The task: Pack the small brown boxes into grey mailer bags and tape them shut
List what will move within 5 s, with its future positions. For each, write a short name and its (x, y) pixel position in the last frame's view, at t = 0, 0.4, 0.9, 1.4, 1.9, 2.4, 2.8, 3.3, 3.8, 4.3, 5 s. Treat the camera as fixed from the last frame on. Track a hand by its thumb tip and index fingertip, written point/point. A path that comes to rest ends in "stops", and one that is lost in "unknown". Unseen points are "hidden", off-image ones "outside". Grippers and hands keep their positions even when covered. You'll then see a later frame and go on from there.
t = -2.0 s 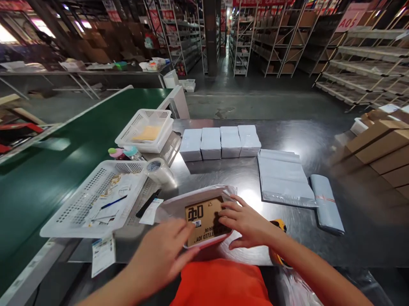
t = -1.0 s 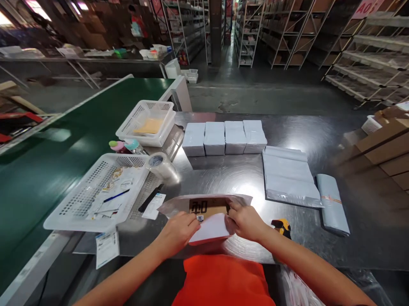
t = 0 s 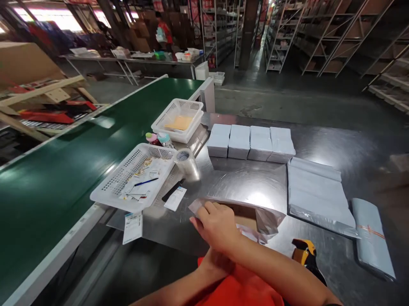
small brown cardboard box: (244, 218) (245, 218) (215, 221) (235, 217) (232, 220) (234, 218) (235, 217) (219, 216) (218, 220) hidden hidden
grey plastic mailer bag: (246, 224) (246, 223) (239, 231) (231, 216) (224, 217) (227, 215) (230, 214) (230, 222) (236, 223) (236, 223) (222, 223)
left hand: (234, 247)/(241, 238) (240, 253)/(243, 242) (239, 257)/(244, 241) (240, 259)/(243, 241) (238, 263)/(240, 243) (240, 264)/(241, 243) (238, 253)/(243, 241) (236, 249)/(241, 241) (220, 245)/(228, 247) (218, 213)/(219, 204) (196, 242)/(199, 236)
right hand: (192, 216)/(200, 216) (195, 206)/(199, 209) (202, 210)/(207, 209) (254, 153)/(278, 161) unknown

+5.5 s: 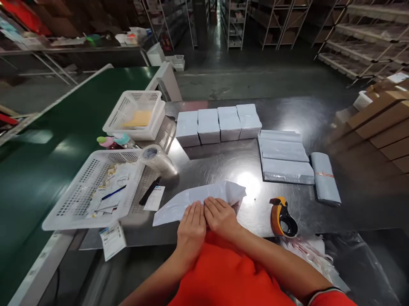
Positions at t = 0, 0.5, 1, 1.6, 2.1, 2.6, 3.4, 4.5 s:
grey plastic mailer bag: (203, 202) (199, 204) (202, 205) (209, 205) (209, 203) (209, 196) (212, 180) (214, 193)
yellow tape dispenser: (283, 218) (283, 218) (283, 218) (283, 218) (283, 218) (283, 218) (283, 218) (239, 174)
left hand: (198, 218)/(204, 201) (200, 219)/(205, 204) (196, 218)/(202, 207) (185, 223)/(185, 208) (199, 201)/(187, 190) (192, 196)/(201, 196) (213, 168)/(211, 157) (222, 168)/(219, 160)
right hand: (205, 210)/(202, 207) (232, 198)/(225, 195) (241, 208)/(233, 204) (240, 215)/(232, 203) (220, 201)/(228, 180) (220, 209)/(229, 179) (244, 186)/(250, 178) (241, 172)/(238, 169)

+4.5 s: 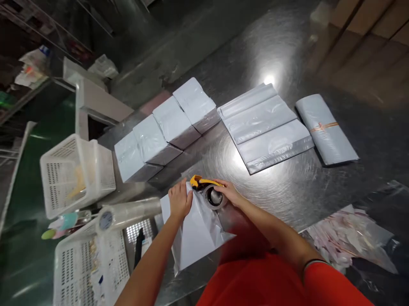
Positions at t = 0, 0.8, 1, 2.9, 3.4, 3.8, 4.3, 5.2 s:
grey plastic mailer bag: (194, 228) (194, 231) hidden (191, 235) (178, 218) (188, 230) (191, 228) (190, 226)
yellow tape dispenser: (210, 191) (227, 212) (228, 213) (215, 211) (211, 203) (234, 224) (249, 256) (265, 237)
left hand: (190, 189)/(185, 178) (205, 213)/(206, 200) unknown
right hand: (213, 184)/(211, 178) (227, 205)/(221, 198) (227, 204)/(221, 197) (217, 205)/(213, 196) (215, 199)/(209, 191) (240, 225)/(232, 212) (255, 255)/(244, 235) (271, 239)/(263, 232)

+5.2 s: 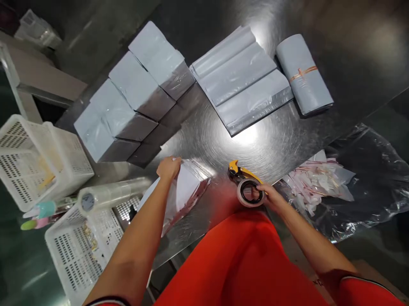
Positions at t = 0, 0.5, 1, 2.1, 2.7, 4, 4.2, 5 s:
grey plastic mailer bag: (179, 192) (165, 209) (147, 234) (152, 215) (153, 223) (159, 255) (150, 270) (162, 249)
yellow tape dispenser: (247, 186) (187, 190) (181, 202) (172, 183) (182, 182) (201, 229) (200, 224) (204, 224)
right hand: (254, 188)/(248, 184) (189, 208)/(184, 194) (192, 213)/(178, 198) (174, 177)/(163, 180) (189, 175)/(174, 180) (211, 234)/(197, 211) (208, 221)/(191, 210) (215, 228)/(200, 208)

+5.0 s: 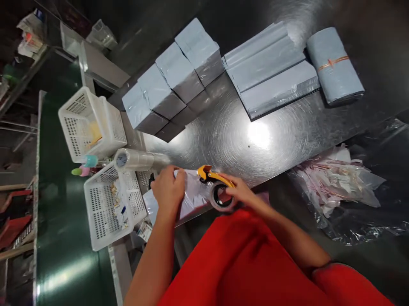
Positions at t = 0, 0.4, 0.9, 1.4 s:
yellow tape dispenser: (218, 189) (215, 178) (230, 207) (231, 209)
left hand: (179, 168)/(178, 169) (192, 208)/(209, 196) (191, 172)/(195, 155) (193, 172)/(197, 157)
right hand: (228, 193)/(216, 176) (223, 176)/(206, 167) (242, 212)/(224, 194) (233, 199)/(222, 204)

